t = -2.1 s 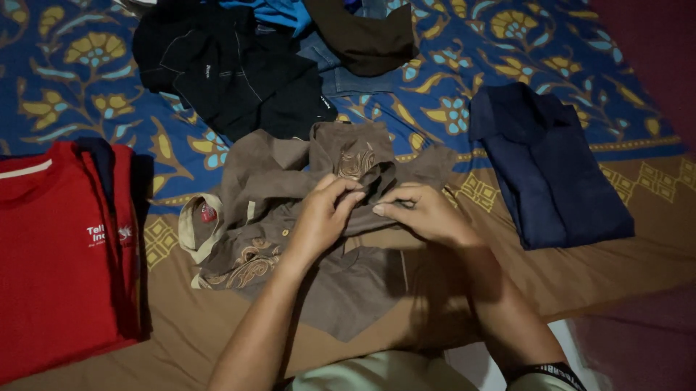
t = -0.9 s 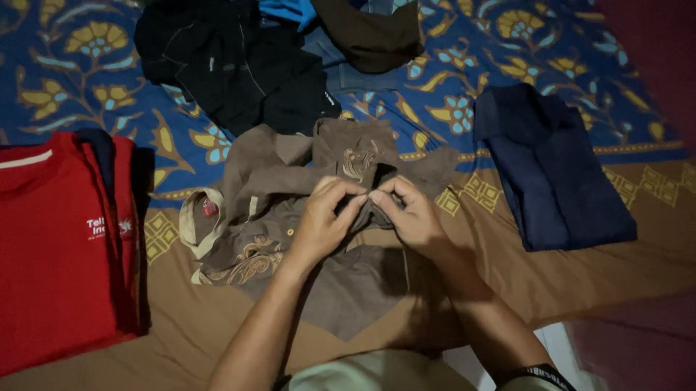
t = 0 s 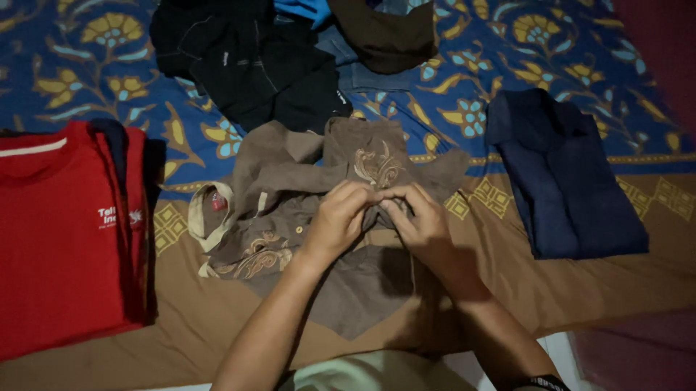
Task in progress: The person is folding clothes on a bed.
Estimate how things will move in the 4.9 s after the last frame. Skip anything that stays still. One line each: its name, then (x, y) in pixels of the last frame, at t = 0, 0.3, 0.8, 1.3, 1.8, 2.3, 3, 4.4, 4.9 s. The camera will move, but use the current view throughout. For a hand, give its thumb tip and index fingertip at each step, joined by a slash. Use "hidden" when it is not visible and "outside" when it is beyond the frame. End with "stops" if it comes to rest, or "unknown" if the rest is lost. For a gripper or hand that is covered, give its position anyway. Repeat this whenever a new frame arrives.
brown embroidered shirt: (337, 223) (335, 222) (336, 226) (332, 226) (299, 164) (286, 172) (287, 189) (318, 113) (316, 148)
left hand: (365, 202)/(376, 195) (371, 196)/(372, 191) (337, 183)/(328, 168) (259, 156)/(251, 151) outside (56, 37)/(50, 23) (4, 109)/(19, 93) (197, 173)/(189, 164) (157, 233)/(157, 215)
right hand: (386, 202)/(387, 192) (381, 205)/(388, 199) (403, 231)/(414, 228) (394, 142)/(407, 137) (546, 73)/(544, 58) (486, 108)/(468, 117) (490, 170)/(484, 153) (458, 115)/(458, 104) (455, 212)/(445, 195)

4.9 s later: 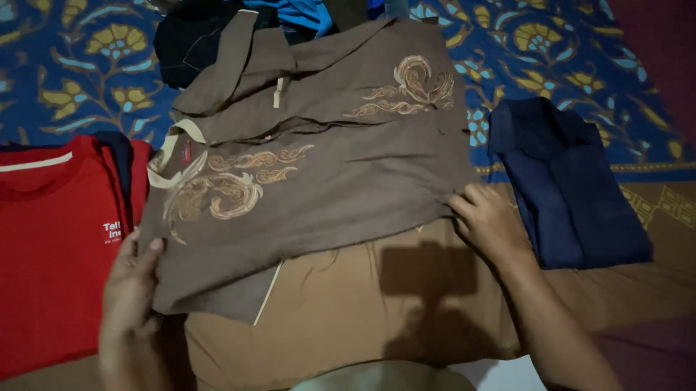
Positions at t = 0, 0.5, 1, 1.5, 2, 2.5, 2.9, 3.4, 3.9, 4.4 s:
brown embroidered shirt: (315, 152) (329, 185) (331, 186) (338, 202) (341, 194) (344, 184) (344, 184) (337, 184) stops
folded navy collared shirt: (570, 186) (570, 186) (570, 186) (570, 186) (570, 180) (573, 182) (615, 173) (613, 185) stops
left hand: (156, 240)/(155, 222) (193, 268)/(175, 265) (195, 285)/(199, 277) (197, 301)/(166, 292) (295, 257)/(275, 228) (301, 238)/(283, 204) (314, 236)/(300, 200) (434, 232)/(429, 192) (441, 230)/(443, 193) (446, 233)/(425, 177)
right hand: (454, 212)/(444, 196) (487, 246)/(483, 214) (476, 181)/(474, 166) (507, 192)/(523, 183) (574, 162)/(623, 155) (588, 163)/(602, 165) (654, 154)/outside (486, 135)/(504, 139) (512, 107)/(499, 116) (473, 167)/(481, 128)

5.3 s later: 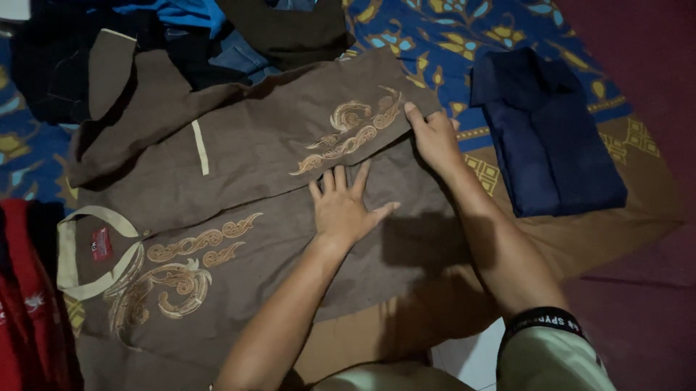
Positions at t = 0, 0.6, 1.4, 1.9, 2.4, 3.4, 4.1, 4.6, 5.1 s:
brown embroidered shirt: (266, 209) (270, 213) (268, 233) (276, 227) (272, 249) (290, 226) (252, 240) (240, 244) (224, 251)
left hand: (396, 206)/(365, 160) (355, 246)/(339, 202) (160, 291)/(119, 261) (156, 370)/(94, 350) (167, 361)/(143, 345) outside/(163, 379) (79, 387)/(64, 364) unknown
right hand: (406, 110)/(419, 136) (416, 147)/(416, 128) (404, 216)/(425, 175) (461, 227)/(475, 229) (361, 254)/(379, 222) (368, 328)/(361, 263) (476, 173)/(472, 164) unknown

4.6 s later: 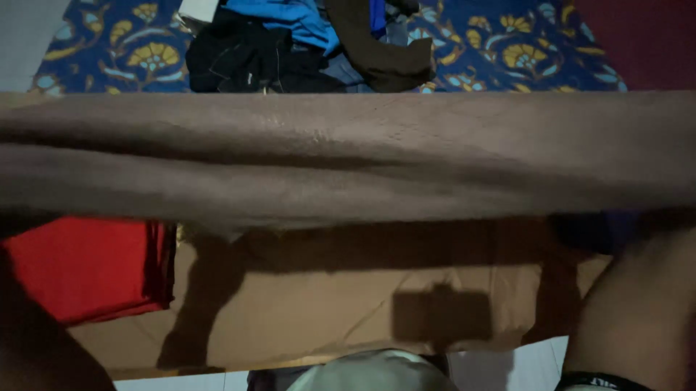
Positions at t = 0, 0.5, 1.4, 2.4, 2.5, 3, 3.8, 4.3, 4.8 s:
brown embroidered shirt: (350, 167) (351, 154) (354, 207) (354, 185) (356, 183) (362, 186) (366, 204) (370, 198) (380, 198)

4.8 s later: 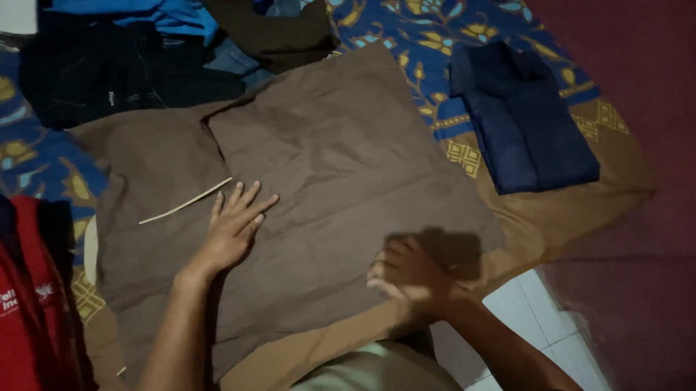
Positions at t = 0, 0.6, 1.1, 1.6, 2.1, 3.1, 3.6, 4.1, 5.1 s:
brown embroidered shirt: (294, 212) (294, 213) (293, 211) (288, 212) (289, 211) (292, 198) (291, 193) (287, 198) (283, 196)
left hand: (264, 216)/(276, 199) (272, 225)/(278, 200) (309, 221)/(309, 196) (360, 220)/(351, 181) (371, 211)/(343, 161) (432, 177)/(427, 143) (430, 172)/(426, 137) (425, 153)/(415, 133) (401, 123)/(388, 136)
right hand: (375, 288)/(370, 281) (376, 306)/(368, 297) (347, 260)/(344, 227) (414, 152)/(445, 137) (432, 136)/(445, 128) (434, 119)/(439, 128) (403, 90)/(412, 91) (408, 99)/(422, 101) (408, 92)/(395, 100)

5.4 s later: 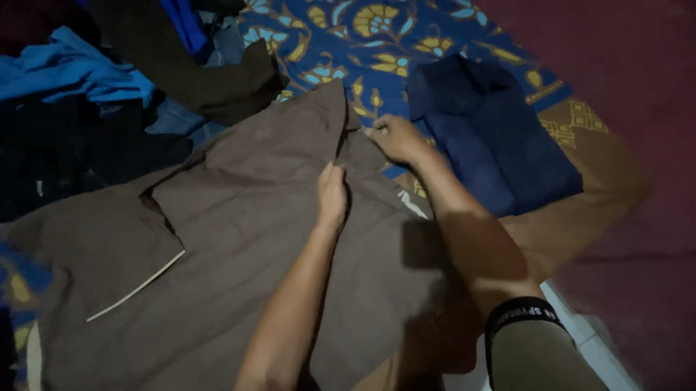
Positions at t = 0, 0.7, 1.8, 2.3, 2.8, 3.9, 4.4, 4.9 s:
brown embroidered shirt: (250, 258) (249, 259) (248, 255) (249, 253) (249, 254) (251, 242) (247, 249) (249, 253)
left hand: (338, 165)/(346, 168) (321, 168)/(325, 158) (331, 158)/(343, 173) (332, 158)/(345, 167) (367, 190)/(383, 174) (370, 191)/(375, 166) (382, 185)/(373, 168) (391, 212)/(381, 183)
right hand: (369, 131)/(375, 127) (374, 145)/(392, 152) (380, 178)/(377, 182) (397, 161)/(396, 146) (374, 123)/(385, 126) (353, 90)/(356, 79) (412, 222)/(426, 219) (410, 229)/(420, 216)

